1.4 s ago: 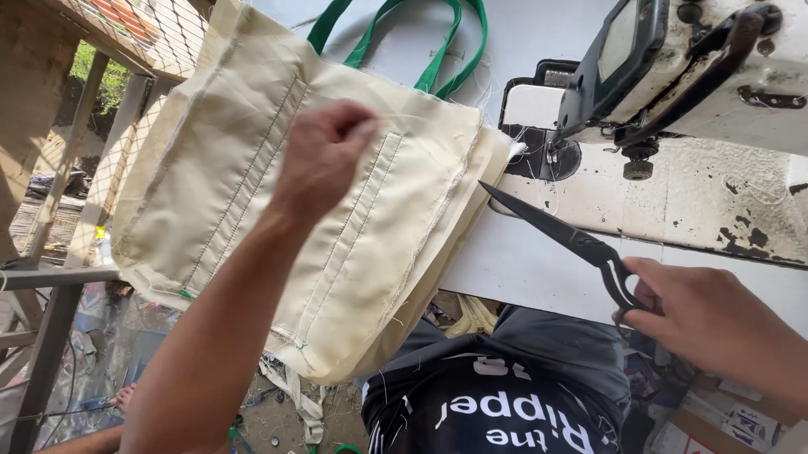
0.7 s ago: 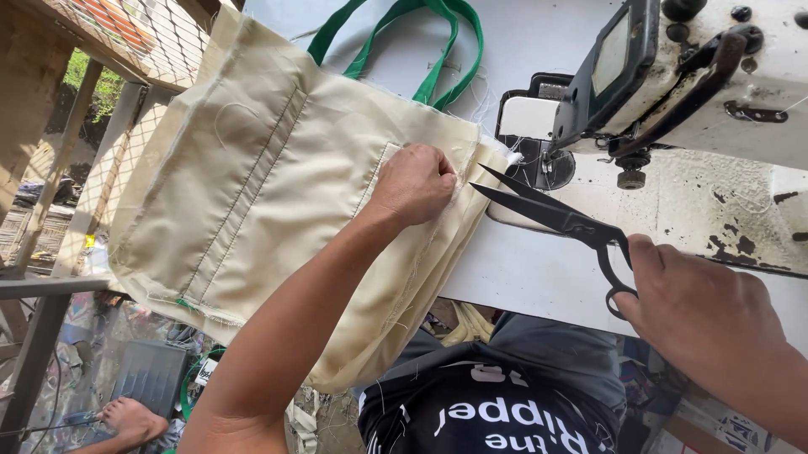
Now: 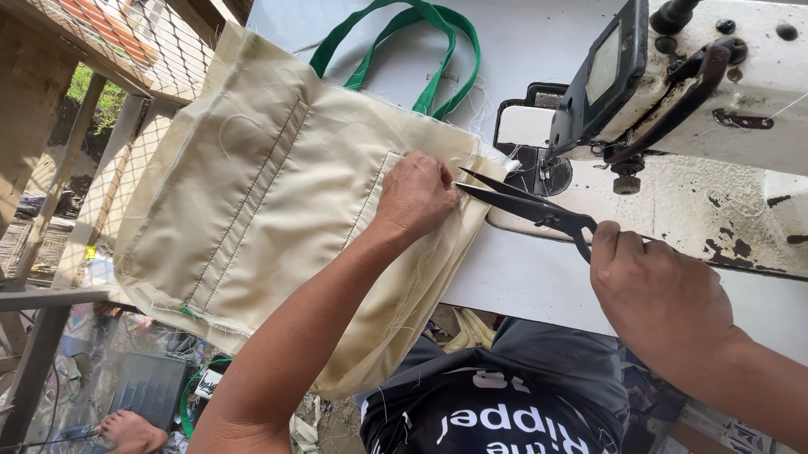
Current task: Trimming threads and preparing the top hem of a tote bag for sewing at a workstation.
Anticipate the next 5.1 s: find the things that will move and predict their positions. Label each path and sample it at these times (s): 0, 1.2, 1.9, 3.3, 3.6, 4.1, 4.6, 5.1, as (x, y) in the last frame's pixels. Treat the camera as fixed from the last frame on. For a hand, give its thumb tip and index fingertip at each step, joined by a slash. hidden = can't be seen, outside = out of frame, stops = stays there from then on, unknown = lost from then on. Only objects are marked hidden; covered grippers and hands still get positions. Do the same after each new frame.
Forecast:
black tailor's scissors: (559, 218) (558, 234) (554, 225) (567, 262) (591, 262) (582, 269) (573, 260) (552, 318)
left hand: (446, 191)/(453, 190) (441, 180)/(449, 183) (438, 173)/(444, 181) (431, 253)/(425, 256) (419, 247)/(416, 261) (416, 249)/(418, 257) (416, 244)/(413, 255) (403, 246)/(404, 247)
right hand: (643, 262)/(624, 231) (604, 310)/(628, 285) (606, 299)/(631, 270) (619, 328)/(606, 281) (640, 333)/(637, 271) (633, 339)/(628, 273) (626, 325)/(611, 277) (618, 372)/(584, 323)

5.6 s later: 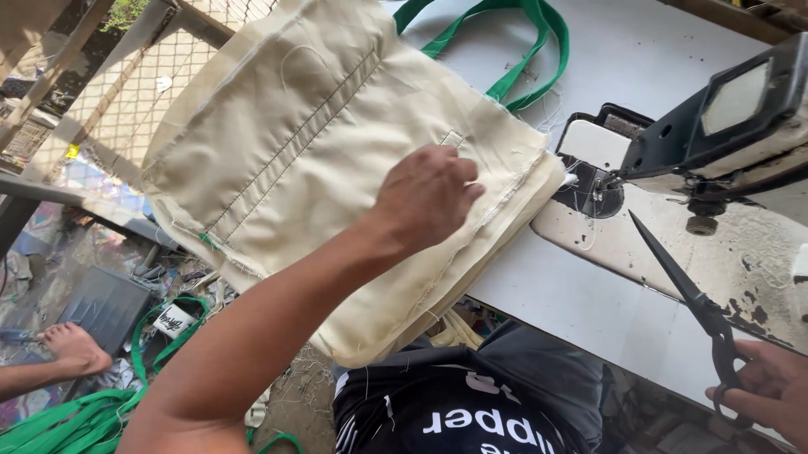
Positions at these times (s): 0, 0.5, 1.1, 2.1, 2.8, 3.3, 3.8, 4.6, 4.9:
cream tote bag with green handles: (356, 170) (356, 170) (360, 171) (349, 221) outside (382, 102) (392, 120) (368, 154) (372, 165)
black tailor's scissors: (706, 311) (739, 310) (729, 312) hidden (803, 286) stops
left hand: (485, 189)/(461, 195) (534, 181)/(510, 168) (436, 205)/(446, 216) (271, 361)/(269, 348) outside (346, 259)/(340, 256) (542, 262)/(526, 227) (553, 275)/(552, 258) (542, 304)/(552, 280)
right hand: (710, 392)/(714, 346) (731, 383)/(749, 350) (736, 381)/(752, 342) (479, 248)/(486, 252) (535, 11)/(519, 16) (523, 202)/(521, 201) (585, 239)/(581, 224) (616, 265)/(634, 228) (571, 285)/(596, 218)

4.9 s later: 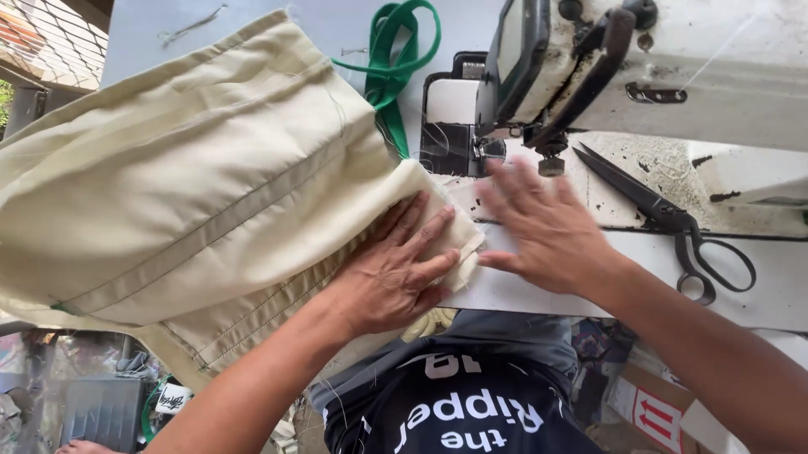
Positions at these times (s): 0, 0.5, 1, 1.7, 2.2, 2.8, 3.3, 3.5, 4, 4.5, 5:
cream tote bag with green handles: (227, 208) (227, 208) (227, 208) (227, 208) (227, 208) (227, 208) (227, 208) (227, 208) (227, 208) (227, 208) (266, 164)
black tailor's scissors: (668, 216) (669, 219) (619, 262) (550, 322) (560, 292) (676, 184) (556, 341) (572, 322) (617, 270) (681, 184) (682, 180)
left hand: (449, 295)/(458, 263) (470, 277)/(464, 265) (439, 271)/(461, 269) (436, 279)/(456, 275) (436, 281)/(455, 274) (460, 272)/(458, 270) (445, 269)/(461, 269) (444, 268)/(460, 268) (451, 269)/(459, 266) (445, 263)/(465, 243) (469, 215)/(476, 185)
right hand: (480, 260)/(481, 184) (703, 291)/(705, 247) unknown

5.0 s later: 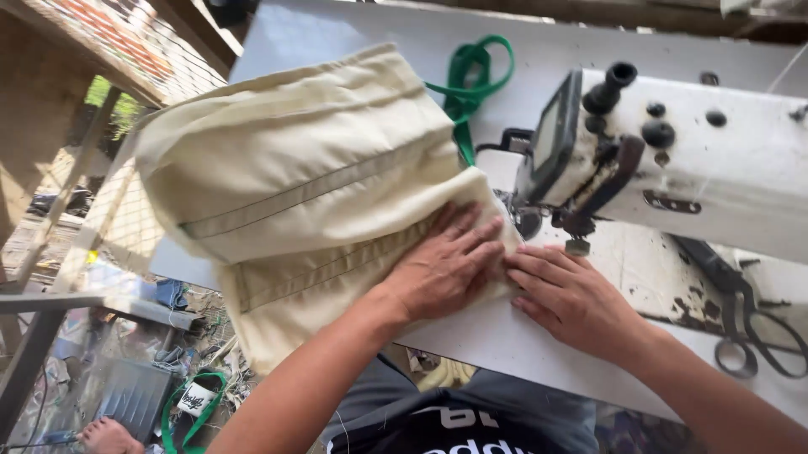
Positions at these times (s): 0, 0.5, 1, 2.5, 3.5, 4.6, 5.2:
left hand: (494, 274)/(505, 247) (451, 294)/(445, 298) (451, 288)/(453, 287) (465, 291)/(458, 295) (455, 280)/(450, 292) (449, 280)/(488, 265) (470, 289)/(486, 283)
right hand: (514, 300)/(502, 271) (506, 271)/(505, 266) (511, 265)/(501, 264) (508, 274)/(507, 270) (508, 266)/(521, 273) (502, 263)/(526, 256) (507, 270)/(545, 257)

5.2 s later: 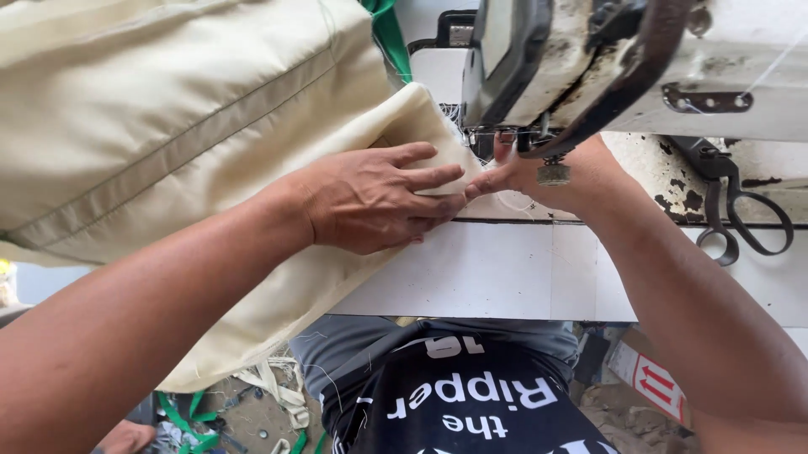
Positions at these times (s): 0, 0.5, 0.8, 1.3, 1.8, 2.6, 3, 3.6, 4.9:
cream tote bag with green handles: (215, 170) (222, 226) (231, 241) (244, 247) (245, 250) (250, 242) (250, 235) (256, 236) (261, 242)
left hand: (423, 230)/(441, 218) (449, 225)/(463, 197) (453, 225)/(466, 192) (462, 222)/(466, 194) (460, 217)/(466, 181) (461, 202)/(465, 158) (463, 195)/(465, 156) (462, 195)/(468, 151) (439, 254)/(427, 200)
right hand: (464, 197)/(506, 171) (502, 137)/(511, 130) (485, 198)/(472, 173) (476, 194)/(468, 160) (476, 188)/(466, 158) (474, 187)/(472, 146) (473, 203)/(471, 150) (466, 205)/(468, 146) (472, 315)/(443, 308)

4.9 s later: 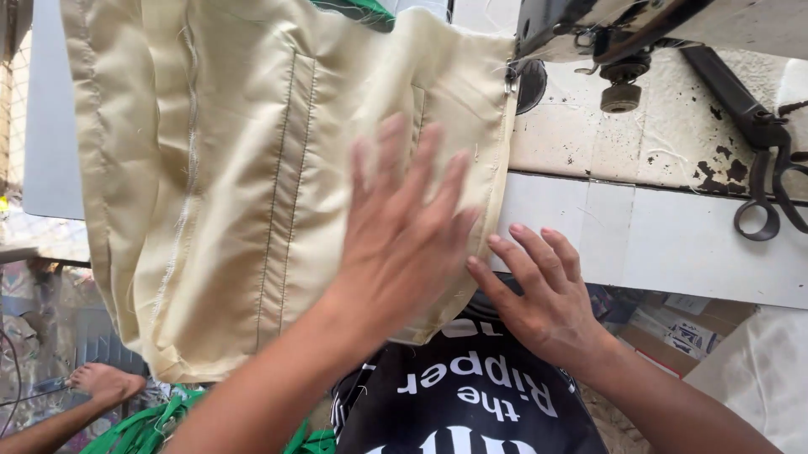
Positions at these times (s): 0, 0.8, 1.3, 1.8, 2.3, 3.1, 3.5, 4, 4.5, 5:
cream tote bag with green handles: (290, 170) (245, 175) (237, 174) (216, 169) (230, 133) (227, 161) (233, 155) (236, 153) (231, 154) (257, 177)
left hand: (474, 203)/(467, 144) (395, 268)/(385, 283) (385, 273)/(383, 258) (321, 269)/(358, 268) (355, 248)/(356, 261) (372, 265)/(364, 263) (385, 267)/(368, 274) (381, 261)/(371, 282) (377, 261)/(365, 292) (470, 293)/(443, 307)
right hand: (498, 273)/(470, 262) (413, 237)/(410, 227) (430, 223)/(408, 220) (388, 283)/(390, 266) (384, 236)/(371, 251) (427, 214)/(411, 207) (435, 211)/(426, 208) (432, 209)/(437, 202) (418, 213)/(416, 207) (468, 281)/(460, 278)

